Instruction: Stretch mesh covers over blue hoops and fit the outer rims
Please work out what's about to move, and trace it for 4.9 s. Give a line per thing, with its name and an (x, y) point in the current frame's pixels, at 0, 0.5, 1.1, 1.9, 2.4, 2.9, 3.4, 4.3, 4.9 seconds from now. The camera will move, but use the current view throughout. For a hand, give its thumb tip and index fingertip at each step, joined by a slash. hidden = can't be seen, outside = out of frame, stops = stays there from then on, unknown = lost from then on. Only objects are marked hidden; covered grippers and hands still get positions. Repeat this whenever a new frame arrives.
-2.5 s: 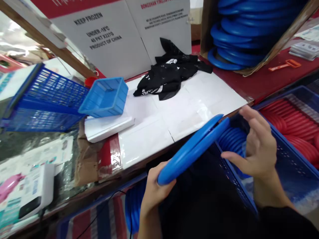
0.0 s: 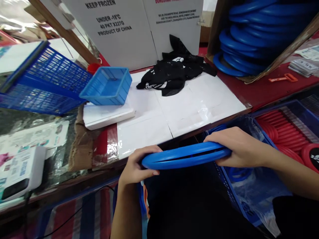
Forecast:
blue hoop with black Throw Ball mesh: (186, 156) (194, 160) (189, 158) (193, 160) (192, 163) (194, 161) (189, 159) (180, 135) (183, 149)
left hand: (163, 174)/(164, 151) (190, 176)/(192, 154) (174, 174)/(177, 153) (189, 172)/(192, 154) (187, 175)/(187, 157) (189, 176)/(189, 154) (180, 172)/(183, 153) (166, 104)/(159, 115) (169, 108)/(168, 119)
right hand: (215, 155)/(204, 146) (206, 165)/(204, 152) (210, 159)/(203, 150) (205, 172)/(199, 153) (206, 176)/(198, 153) (209, 172)/(200, 155) (207, 169)/(196, 148) (186, 96)/(188, 105) (166, 102)/(175, 109)

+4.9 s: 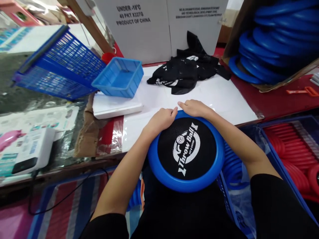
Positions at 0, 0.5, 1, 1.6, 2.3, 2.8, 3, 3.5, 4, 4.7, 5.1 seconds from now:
blue hoop with black Throw Ball mesh: (186, 151) (186, 150) (186, 149) (185, 143) (179, 145) (183, 171) (184, 172) (177, 155) (183, 164) (180, 169) (176, 167)
left hand: (177, 108)/(174, 118) (177, 109)/(175, 115) (168, 158)/(166, 149) (159, 148)/(150, 140) (157, 160)/(146, 147) (162, 177)/(170, 169) (166, 176)/(174, 168) (162, 164)/(149, 144) (162, 162)/(166, 163) (177, 181)/(175, 163) (170, 180)/(165, 159)
right hand: (175, 102)/(182, 109) (175, 101)/(182, 109) (226, 139)/(217, 142) (224, 123)/(217, 118) (212, 140)/(207, 119) (205, 190)/(188, 162) (201, 191)/(188, 165) (206, 161)/(197, 143) (202, 174)/(191, 153) (187, 180)/(182, 163) (191, 177)/(183, 160)

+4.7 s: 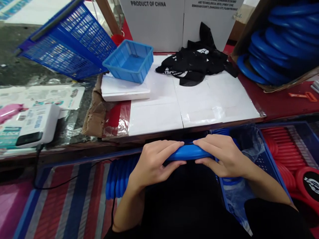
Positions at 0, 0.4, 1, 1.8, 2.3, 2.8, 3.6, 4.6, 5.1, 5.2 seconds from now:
blue hoop with black Throw Ball mesh: (189, 151) (186, 149) (191, 148) (195, 133) (203, 120) (206, 152) (149, 166) (99, 182) (102, 178) (101, 179)
left hand: (185, 162)/(184, 145) (178, 161)/(176, 141) (171, 153)/(173, 144) (167, 143)/(163, 131) (163, 151)/(160, 135) (163, 163)/(174, 150) (104, 213)/(111, 172) (100, 194)/(99, 186) (113, 170)/(109, 170) (114, 169)/(110, 169)
right hand: (196, 161)/(192, 146) (200, 158)/(193, 142) (211, 150)/(204, 135) (226, 128)/(222, 120) (226, 125)/(221, 121) (213, 135)/(209, 130) (178, 151)/(173, 138) (139, 173)/(131, 171) (140, 174)/(136, 172) (141, 174)/(136, 171)

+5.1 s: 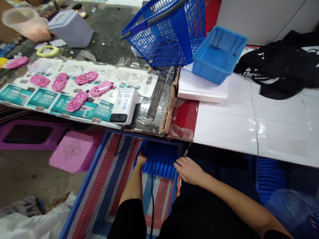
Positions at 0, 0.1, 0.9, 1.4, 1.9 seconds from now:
left hand: (149, 151)/(147, 149) (150, 150)/(147, 149) (158, 155)/(158, 153) (107, 147)/(103, 147) (128, 109)/(121, 98)
right hand: (178, 171)/(175, 166) (179, 171)/(174, 166) (176, 171)/(169, 161) (177, 173)/(177, 169) (222, 164)/(214, 161)

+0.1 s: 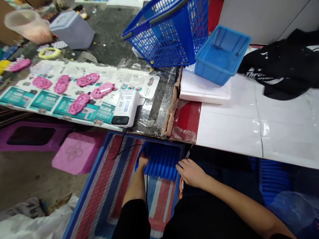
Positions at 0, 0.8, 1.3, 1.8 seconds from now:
left hand: (151, 152)/(149, 150) (159, 157)/(160, 155) (109, 151)/(105, 151) (129, 111)/(122, 101)
right hand: (181, 173)/(176, 167) (178, 172)/(170, 162) (179, 175)/(179, 171) (225, 165)/(216, 162)

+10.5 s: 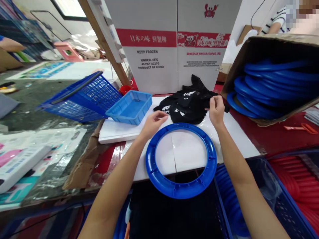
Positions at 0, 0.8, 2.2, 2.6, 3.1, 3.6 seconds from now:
black printed mesh cover: (188, 112) (176, 133) (182, 141) (179, 141) (166, 149) (185, 125)
left hand: (170, 118)/(168, 117) (176, 127)/(175, 124) (179, 123)/(175, 123) (171, 134)/(167, 131) (163, 125)/(160, 126) (176, 132)/(178, 117)
right hand: (212, 95)/(212, 99) (181, 120)/(180, 114) (182, 126)/(183, 128) (185, 137)/(185, 140) (183, 132)/(177, 138) (193, 108)/(195, 110)

